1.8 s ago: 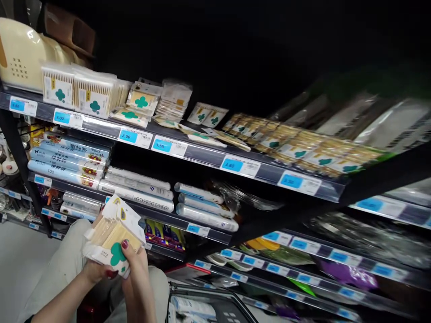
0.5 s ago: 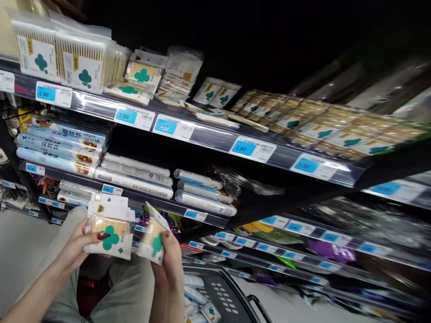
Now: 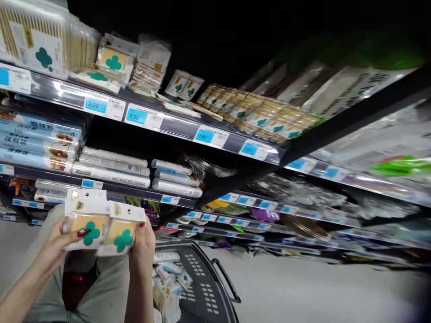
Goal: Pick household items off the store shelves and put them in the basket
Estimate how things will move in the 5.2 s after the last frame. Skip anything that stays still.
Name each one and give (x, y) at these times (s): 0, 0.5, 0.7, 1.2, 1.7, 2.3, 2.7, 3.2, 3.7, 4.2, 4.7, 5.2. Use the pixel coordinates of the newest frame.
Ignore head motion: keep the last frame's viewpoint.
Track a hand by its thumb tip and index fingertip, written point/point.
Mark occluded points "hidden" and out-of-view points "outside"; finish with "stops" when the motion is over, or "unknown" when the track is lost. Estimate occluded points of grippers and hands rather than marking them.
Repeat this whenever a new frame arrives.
bunch of toothpick packets with green clover label: (86, 222) (86, 219) (87, 220) (83, 214) (82, 218) (86, 218) (82, 212) (67, 207) (73, 210) (87, 220) (79, 213) (78, 213)
bunch of toothpick packets with green clover label: (122, 230) (109, 229) (112, 231) (122, 228) (203, 251) (131, 229) (112, 229) (171, 235) (206, 265) (114, 232) (114, 229) (207, 266)
left hand: (88, 228)/(81, 213) (85, 222)/(88, 214) (83, 218)/(89, 214) (82, 217)/(80, 214) (76, 217)/(72, 211) (85, 220)/(79, 213) (81, 219)/(76, 204) (65, 211)/(60, 205) (78, 216)/(69, 210) (75, 219)/(82, 214) (78, 215)/(78, 210) (76, 216)/(73, 212)
right hand: (136, 218)/(133, 221) (103, 226)/(115, 215) (106, 227)/(116, 216) (121, 228)/(130, 219) (165, 235)/(173, 222) (134, 232)/(134, 223) (112, 227)/(115, 219) (155, 230)/(160, 223) (177, 239)/(188, 238) (113, 228)/(116, 216) (118, 226)/(117, 220) (168, 241)/(177, 230)

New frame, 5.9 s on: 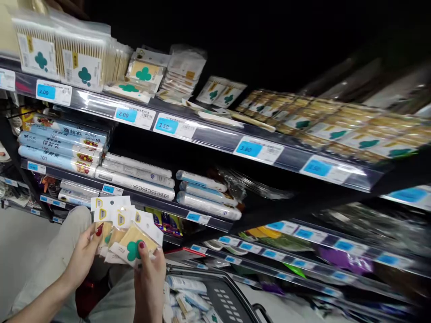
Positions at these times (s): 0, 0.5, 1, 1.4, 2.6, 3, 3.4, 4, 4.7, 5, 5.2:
bunch of toothpick packets with green clover label: (110, 223) (102, 219) (68, 208) (69, 212) (124, 235) (119, 232) (74, 221) (118, 233) (117, 289) (130, 306) (142, 318)
bunch of toothpick packets with green clover label: (138, 242) (128, 242) (162, 253) (163, 248) (150, 254) (159, 255) (177, 260) hidden hidden hidden hidden
left hand: (102, 226)/(107, 222) (103, 224)/(103, 213) (86, 213)/(80, 212) (88, 214)/(83, 219) (114, 236)/(122, 232) (107, 223)/(110, 224) (88, 220)/(88, 225) (106, 222)/(109, 214) (117, 293)/(114, 243) (133, 315)/(130, 256) outside/(136, 265)
right hand: (141, 240)/(146, 226) (130, 240)/(129, 229) (163, 248)/(155, 240) (165, 245)/(158, 238) (156, 250)/(151, 241) (164, 254)/(162, 247) (189, 265)/(174, 251) unknown

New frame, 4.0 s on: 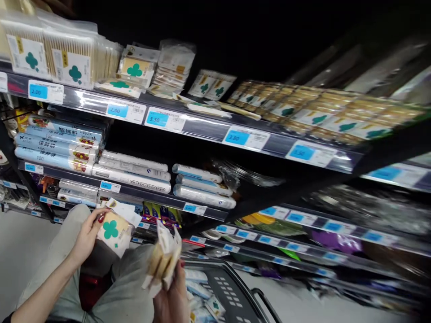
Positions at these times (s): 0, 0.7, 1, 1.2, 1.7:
bunch of toothpick packets with green clover label: (118, 227) (120, 281) (132, 296) (144, 306) outside
left hand: (105, 217)/(108, 209) (119, 284)/(114, 238) (135, 303)/(131, 250) (140, 312)/(137, 257) outside

